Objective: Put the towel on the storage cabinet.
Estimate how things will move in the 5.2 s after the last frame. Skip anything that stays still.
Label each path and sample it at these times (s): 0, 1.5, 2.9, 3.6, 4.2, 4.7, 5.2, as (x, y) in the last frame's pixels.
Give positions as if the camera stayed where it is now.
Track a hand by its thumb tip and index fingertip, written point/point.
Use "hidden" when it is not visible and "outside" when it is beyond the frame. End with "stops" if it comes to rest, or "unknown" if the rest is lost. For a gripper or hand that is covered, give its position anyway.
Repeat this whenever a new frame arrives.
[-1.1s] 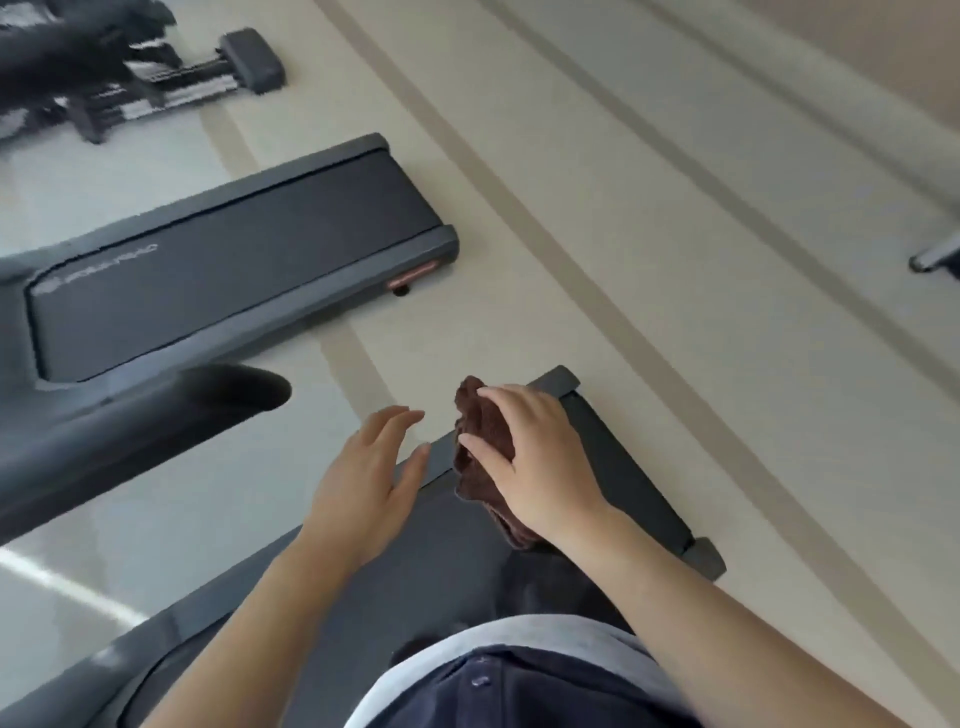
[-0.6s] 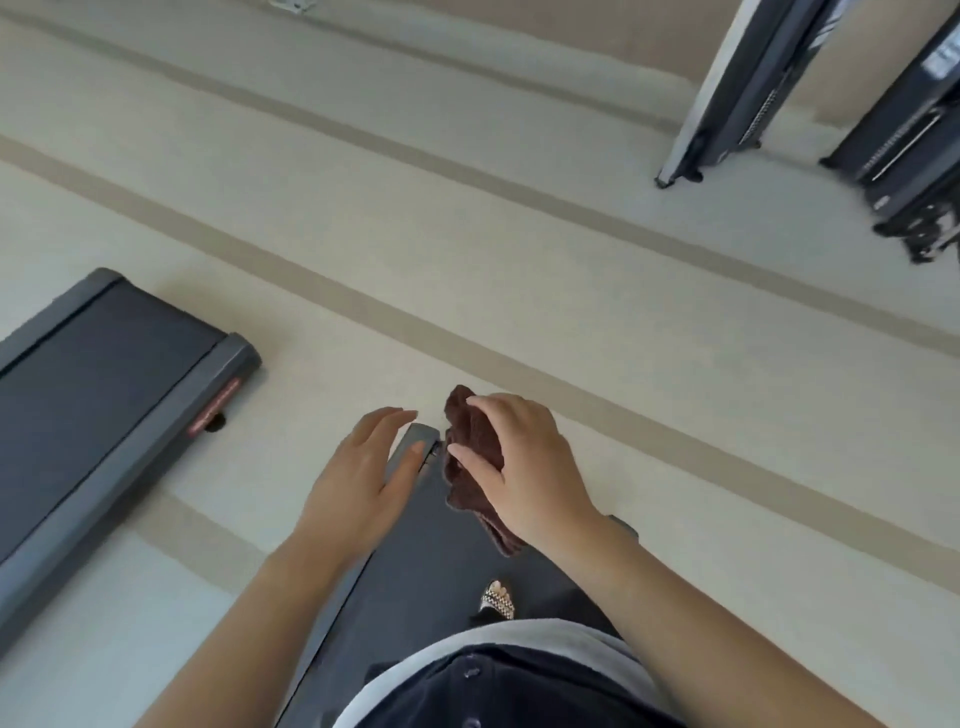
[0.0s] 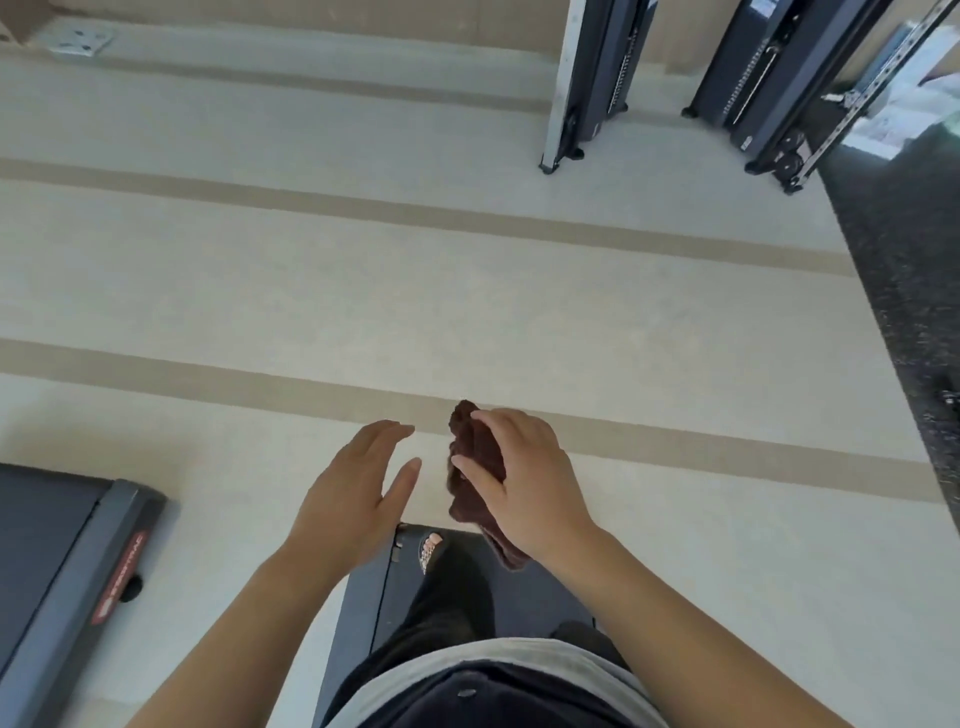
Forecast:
dark brown towel: (477, 480) (365, 112) outside outside outside outside outside
left hand: (413, 459)/(411, 426) (337, 102)/(336, 91) outside outside outside outside outside
right hand: (459, 453)/(474, 413) (354, 94)/(360, 79) outside outside outside outside outside

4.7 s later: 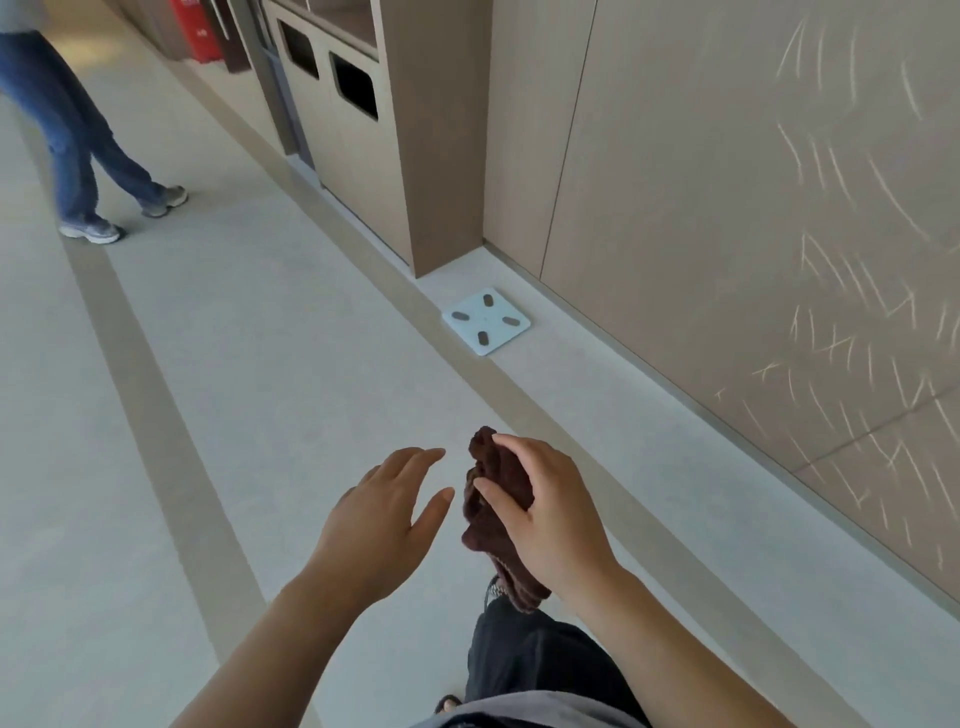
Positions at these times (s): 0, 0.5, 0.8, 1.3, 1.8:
dark brown towel: (494, 515) (431, 227) (389, 170) (313, 74) (316, 29)
left hand: (448, 488)/(445, 445) (401, 203)/(398, 191) (365, 151)/(363, 144) (294, 57)/(295, 55) (297, 14)/(299, 15)
right hand: (478, 480)/(492, 438) (418, 206)/(428, 194) (377, 152)/(383, 143) (305, 59)/(312, 55) (308, 15)/(316, 13)

